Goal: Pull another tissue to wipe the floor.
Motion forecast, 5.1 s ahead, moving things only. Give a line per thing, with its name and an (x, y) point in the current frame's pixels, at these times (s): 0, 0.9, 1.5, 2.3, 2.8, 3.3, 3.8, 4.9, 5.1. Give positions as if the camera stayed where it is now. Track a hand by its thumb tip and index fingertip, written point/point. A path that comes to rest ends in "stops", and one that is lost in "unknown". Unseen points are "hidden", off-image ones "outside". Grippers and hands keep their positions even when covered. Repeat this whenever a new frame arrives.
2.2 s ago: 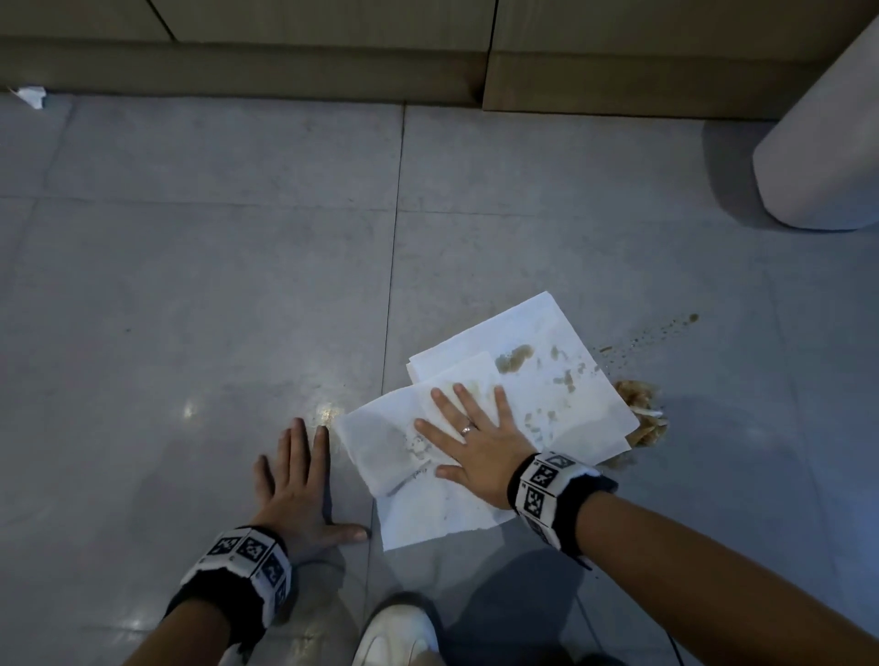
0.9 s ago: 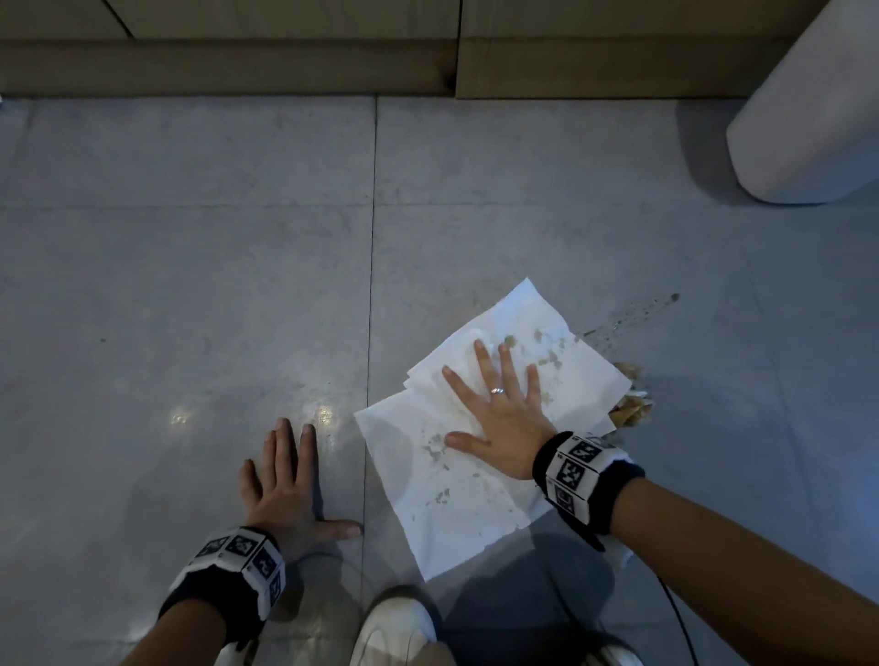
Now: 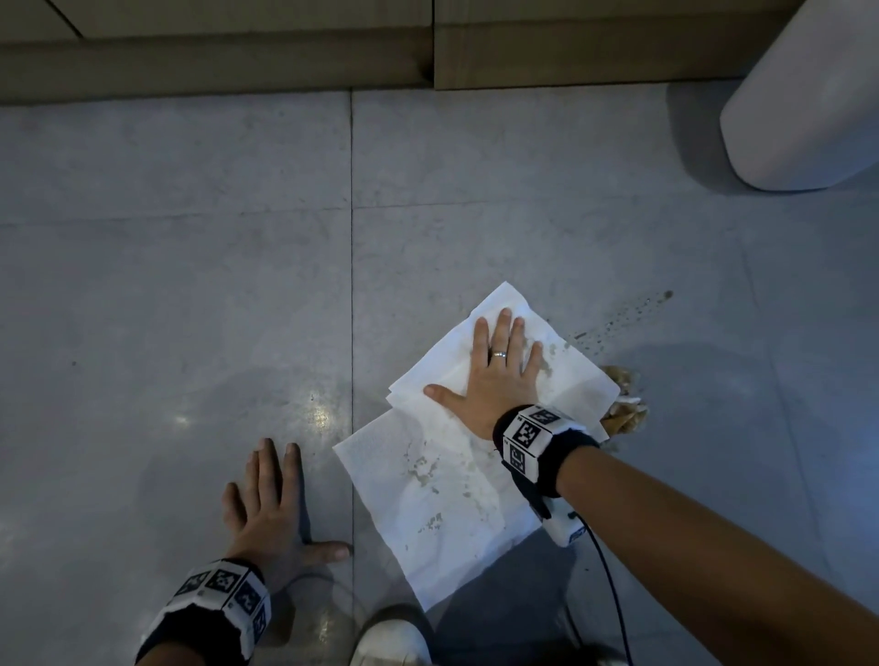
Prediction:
white paper tissues: (470, 433) (471, 434) (468, 424) (505, 523) (506, 479) (506, 466) (457, 373) (603, 287) (612, 296)
left hand: (358, 548)/(281, 443) (358, 552)/(282, 445) (355, 553)/(281, 444) (355, 549)/(275, 446) (356, 552)/(281, 446) (361, 559)/(288, 446) (360, 546)/(291, 451) (357, 552)/(286, 440) (355, 523)/(306, 466)
right hand: (426, 380)/(485, 315) (426, 417)/(459, 353) (464, 413)/(477, 381) (488, 510)/(476, 445) (506, 478)/(511, 420) (513, 460)/(523, 409) (458, 354)/(491, 318) (654, 253)/(644, 271) (643, 272)/(659, 265)

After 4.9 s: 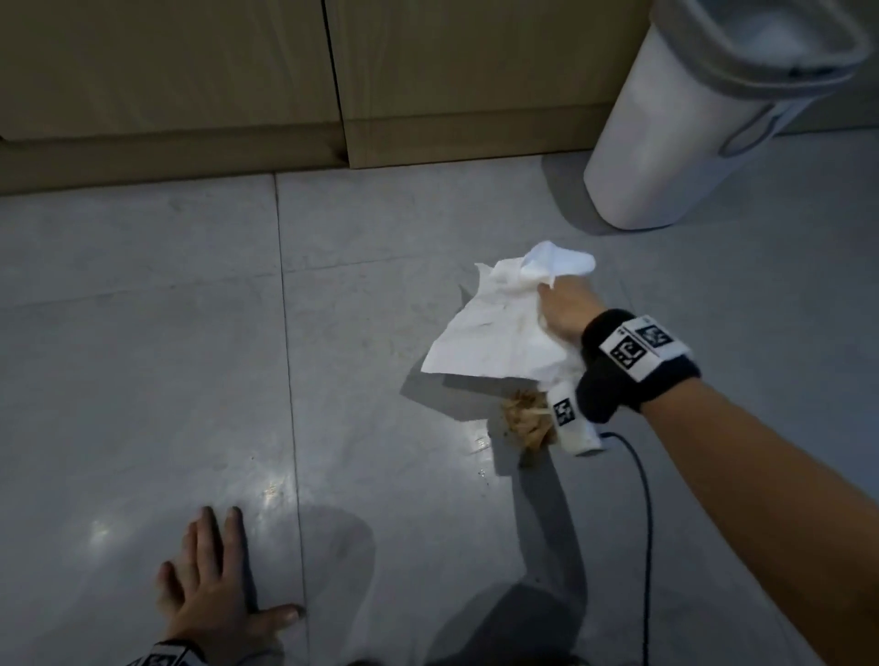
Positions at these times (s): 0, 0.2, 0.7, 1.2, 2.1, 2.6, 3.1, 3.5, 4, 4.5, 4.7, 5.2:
white paper tissues: (511, 319) (523, 326) (528, 351) (593, 316) (567, 338) (584, 346) (660, 481) (669, 503) (651, 472) (506, 429) (508, 432) (511, 436)
crumpled brown-stained tissue: (529, 420) (529, 420) (529, 420) (529, 420) (529, 420) (529, 420) (529, 420) (554, 414) (518, 404) (358, 429) (321, 454) (360, 448)
left hand: (309, 607)/(228, 507) (306, 580)/(252, 535) (315, 567)/(251, 529) (304, 610)/(246, 523) (310, 585)/(248, 523) (317, 603)/(241, 516) (430, 470)/(414, 413) (566, 443)/(553, 383) (512, 426)/(516, 394) (363, 463)/(361, 424) (331, 491)/(323, 451) (353, 490)/(373, 448)
right hand: (543, 286)/(541, 302) (542, 303)/(556, 296) (511, 333)/(540, 302) (630, 286)/(637, 297) (550, 347)/(554, 306) (585, 336)/(583, 311) (682, 441)/(662, 455) (689, 468)/(687, 506) (662, 426)/(653, 448) (483, 434)/(493, 387) (486, 440)/(493, 399) (488, 443)/(500, 387)

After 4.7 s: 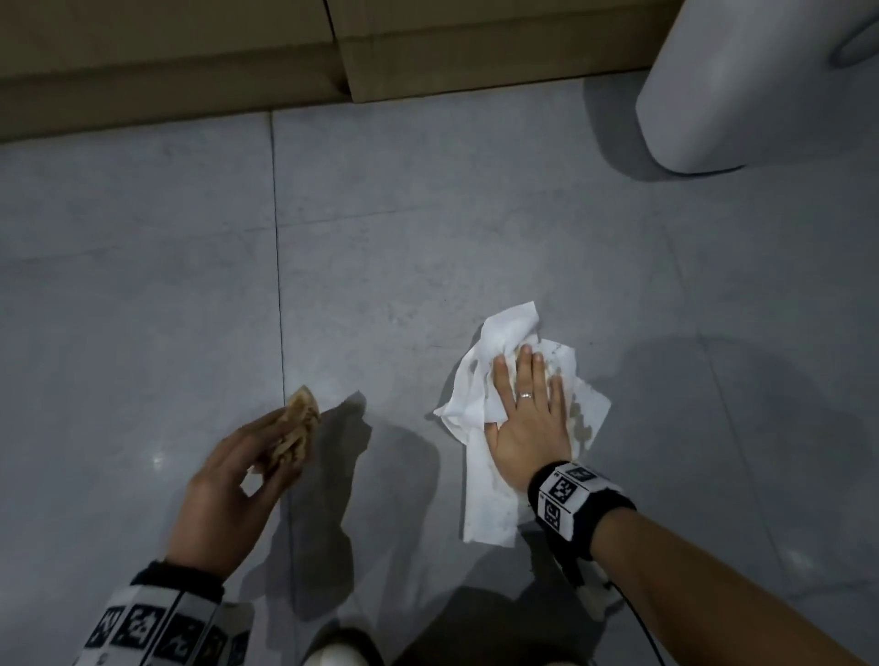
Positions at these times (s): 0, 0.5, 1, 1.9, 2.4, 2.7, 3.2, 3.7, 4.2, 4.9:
white paper tissues: (514, 409) (514, 416) (516, 427) (563, 303) (499, 430) (468, 427) (470, 427) (423, 508) (566, 382) (562, 372)
crumpled brown-stained tissue: (293, 431) (330, 431) (320, 463) (301, 479) (288, 488) (303, 485) (347, 463) (299, 462) (316, 440) (363, 455)
left hand: (308, 467)/(300, 425) (332, 467)/(346, 429) (334, 490)/(339, 440) (317, 502)/(316, 457) (308, 506)/(309, 466) (327, 500)/(331, 468) (365, 481)/(364, 435) (328, 462)/(310, 433) (322, 442)/(315, 419) (364, 460)/(364, 436)
right hand: (488, 417)/(501, 371) (484, 424)/(507, 360) (475, 436)/(503, 375) (565, 307)/(596, 290) (477, 498)/(502, 467) (485, 499)/(453, 434) (500, 466)/(477, 442) (469, 564)/(426, 531) (566, 440)/(545, 402) (564, 405)/(549, 367)

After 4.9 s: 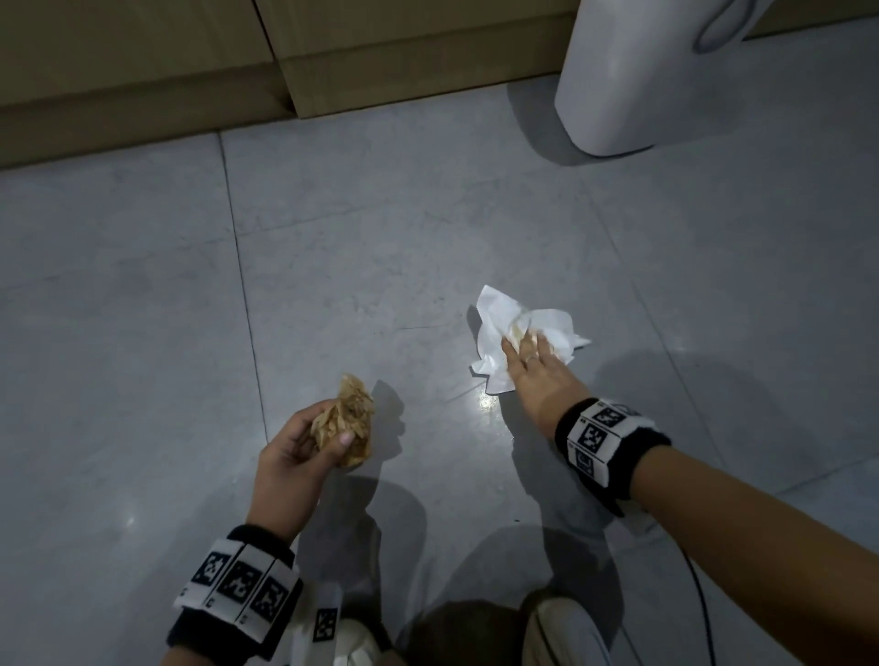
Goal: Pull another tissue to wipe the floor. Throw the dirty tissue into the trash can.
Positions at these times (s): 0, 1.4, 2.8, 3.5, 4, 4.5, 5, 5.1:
white paper tissues: (522, 338) (535, 300) (517, 389) (481, 503) (441, 421) (402, 449) (372, 421) (362, 405)
crumpled brown-stained tissue: (345, 423) (348, 409) (345, 419) (336, 427) (337, 427) (393, 439) (374, 411) (373, 400)
left hand: (346, 438)/(344, 412) (353, 421)/(345, 390) (351, 433)/(346, 406) (342, 439)/(333, 412) (342, 441)/(332, 410) (380, 477)/(328, 358) (376, 421)/(343, 388) (374, 410)/(342, 368)
right hand: (527, 366)/(510, 337) (560, 355)/(525, 311) (551, 416)/(502, 398) (515, 553)/(493, 530) (457, 436)/(438, 433) (431, 455)/(387, 414) (427, 390)/(390, 422) (421, 368)/(383, 410)

